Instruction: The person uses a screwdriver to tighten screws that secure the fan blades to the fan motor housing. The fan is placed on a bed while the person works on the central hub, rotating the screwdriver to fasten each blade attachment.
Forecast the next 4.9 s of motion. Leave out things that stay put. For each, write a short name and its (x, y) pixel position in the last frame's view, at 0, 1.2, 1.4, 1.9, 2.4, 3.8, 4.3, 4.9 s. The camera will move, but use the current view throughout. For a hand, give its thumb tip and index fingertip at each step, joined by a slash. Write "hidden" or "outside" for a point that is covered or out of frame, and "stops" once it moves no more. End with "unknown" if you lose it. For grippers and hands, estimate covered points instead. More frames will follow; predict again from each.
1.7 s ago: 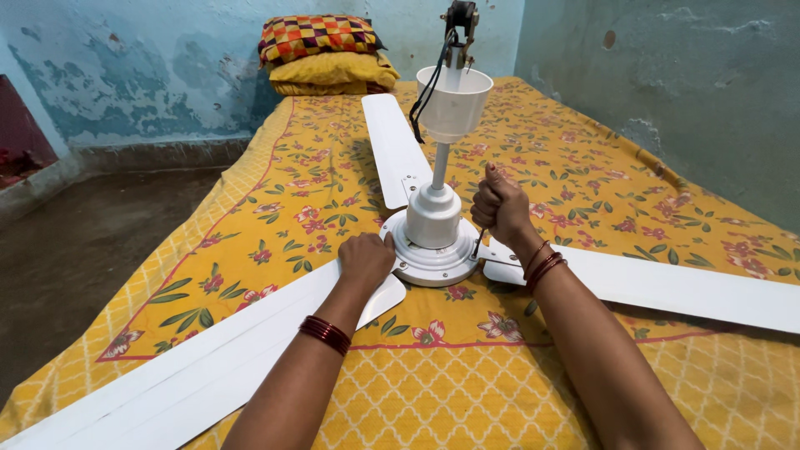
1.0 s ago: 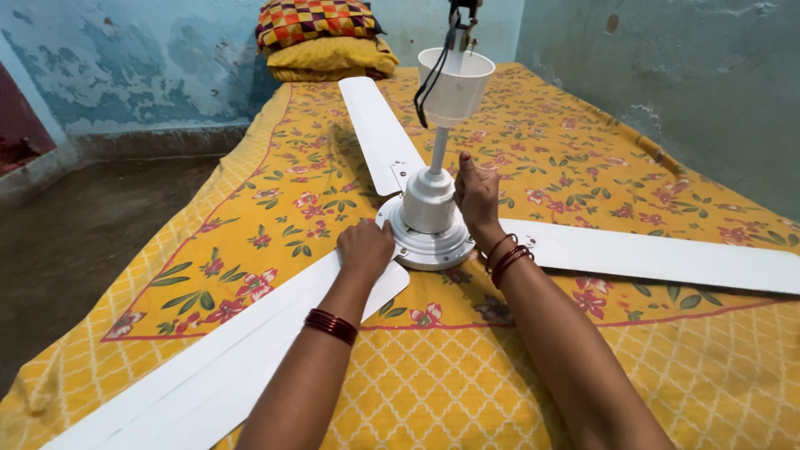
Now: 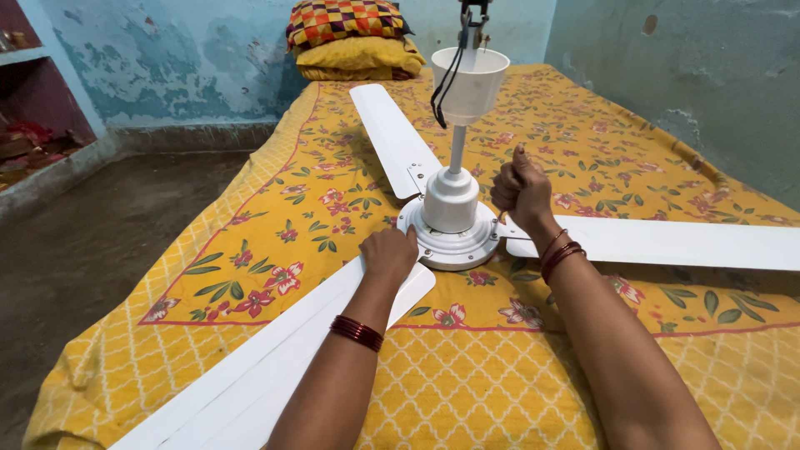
left hand: (411, 227)/(397, 247) (411, 227)/(398, 246) (411, 227)/(397, 247) (410, 224)/(396, 244) (409, 224)/(394, 245) (409, 224)/(395, 245) (409, 228)/(398, 210) (467, 159)/(455, 176)
right hand: (526, 144)/(525, 186) (509, 150)/(516, 190) (511, 150)/(517, 188) (516, 156)/(517, 194) (516, 158)/(514, 195) (528, 150)/(517, 180) (506, 185)/(502, 182) (517, 207)/(518, 207)

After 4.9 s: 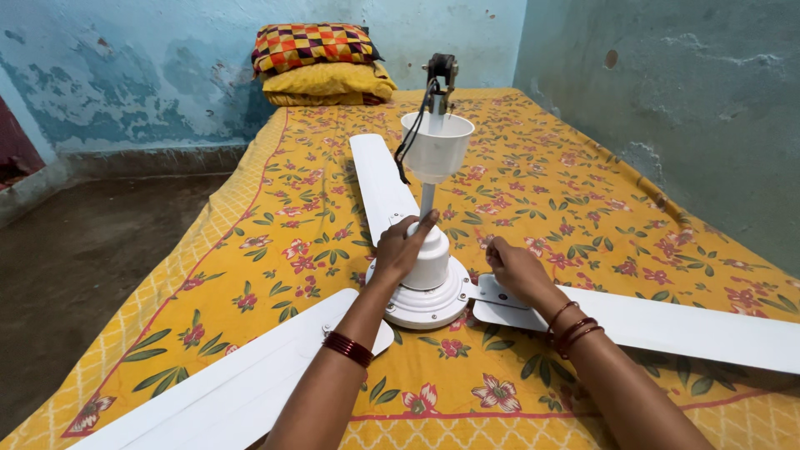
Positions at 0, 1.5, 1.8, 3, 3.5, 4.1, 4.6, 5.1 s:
thin screwdriver: (490, 260) (490, 248) (479, 270) (470, 284) (467, 293) stops
left hand: (438, 216)/(427, 226) (447, 236)/(408, 244) (465, 258)/(451, 260) (415, 330)/(385, 262) (403, 343)/(387, 262) (393, 341)/(381, 255) (395, 342)/(380, 257) (399, 343)/(380, 261)
right hand: (491, 258)/(492, 257) (482, 248)/(479, 247) (484, 250)/(476, 250) (474, 290)/(482, 283) (478, 289)/(486, 277) (485, 281)/(488, 270) (498, 285)/(500, 277) (489, 290)/(502, 278)

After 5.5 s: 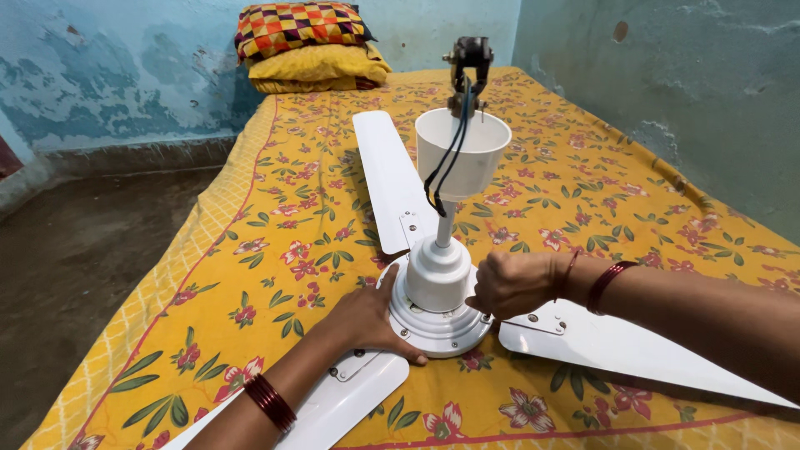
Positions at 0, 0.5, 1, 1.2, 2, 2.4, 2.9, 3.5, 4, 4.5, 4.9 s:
thin screwdriver: (485, 309) (486, 309) (496, 294) (491, 291) stops
right hand: (474, 301)/(509, 293) (469, 300)/(491, 293) (491, 271)/(489, 253) (498, 235)/(493, 264) (495, 216)/(511, 252) (489, 221)/(504, 257) (491, 229)/(501, 265) (508, 222)/(507, 258) (477, 233)/(503, 262) (470, 240)/(499, 263) (471, 240)/(501, 265)

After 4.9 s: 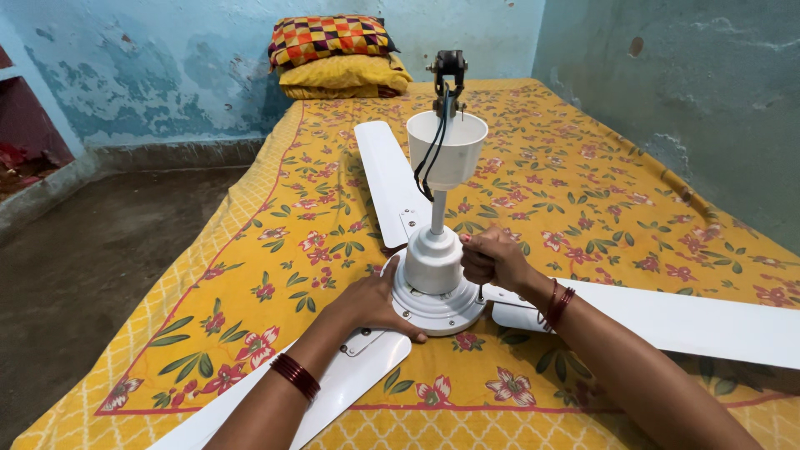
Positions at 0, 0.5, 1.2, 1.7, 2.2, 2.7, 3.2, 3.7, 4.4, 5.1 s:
thin screwdriver: (481, 281) (479, 282) (482, 286) (482, 287) (483, 286) (492, 258) (504, 255) (515, 253) (485, 276) (485, 282)
left hand: (418, 343)/(390, 256) (418, 343)/(391, 257) (417, 342)/(390, 254) (417, 342)/(390, 254) (417, 342)/(390, 255) (422, 347)/(386, 258) (427, 338)/(382, 255) (422, 343)/(387, 260) (411, 343)/(403, 256) (411, 343)/(406, 256)
right hand: (469, 233)/(497, 258) (461, 234)/(490, 254) (490, 233)/(502, 263) (499, 238)/(500, 270) (505, 233)/(498, 263) (512, 230)/(497, 260) (523, 212)/(499, 238) (546, 191)/(545, 221) (491, 224)/(497, 247) (487, 234)/(499, 255)

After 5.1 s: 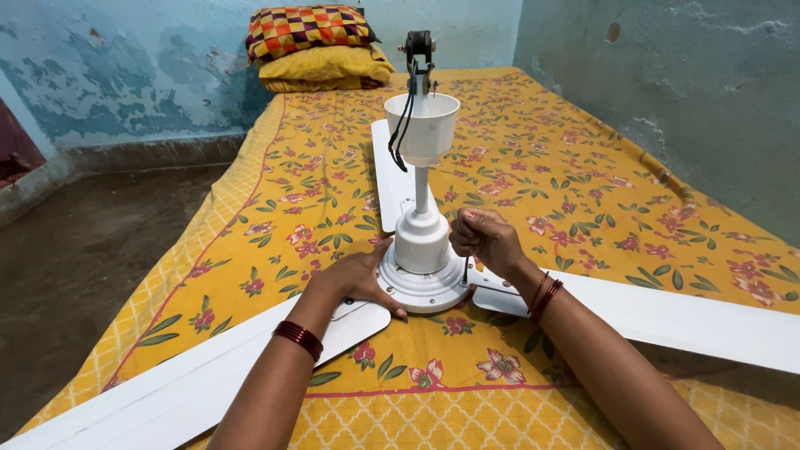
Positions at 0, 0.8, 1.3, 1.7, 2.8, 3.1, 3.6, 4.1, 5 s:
left hand: (397, 319)/(392, 237) (399, 316)/(382, 235) (406, 320)/(376, 237) (407, 316)/(373, 234) (402, 320)/(380, 237) stops
right hand: (468, 209)/(481, 230) (474, 207)/(493, 236) (476, 203)/(484, 233) (479, 198)/(492, 227) (483, 235)/(489, 239) (481, 247)/(495, 242) (484, 235)/(493, 235) (483, 236)/(496, 239) (485, 235)/(500, 234)

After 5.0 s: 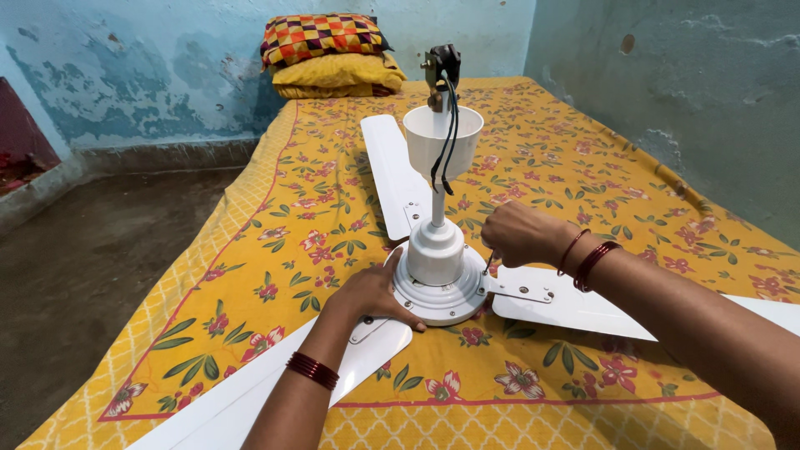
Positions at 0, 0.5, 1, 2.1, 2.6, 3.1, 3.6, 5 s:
right hand: (502, 248)/(518, 247) (512, 244)/(516, 248) (525, 249)/(525, 247) (478, 210)/(479, 226) (499, 191)/(499, 224) (499, 195)/(502, 230) (499, 190)/(509, 225) (492, 193)/(504, 226)

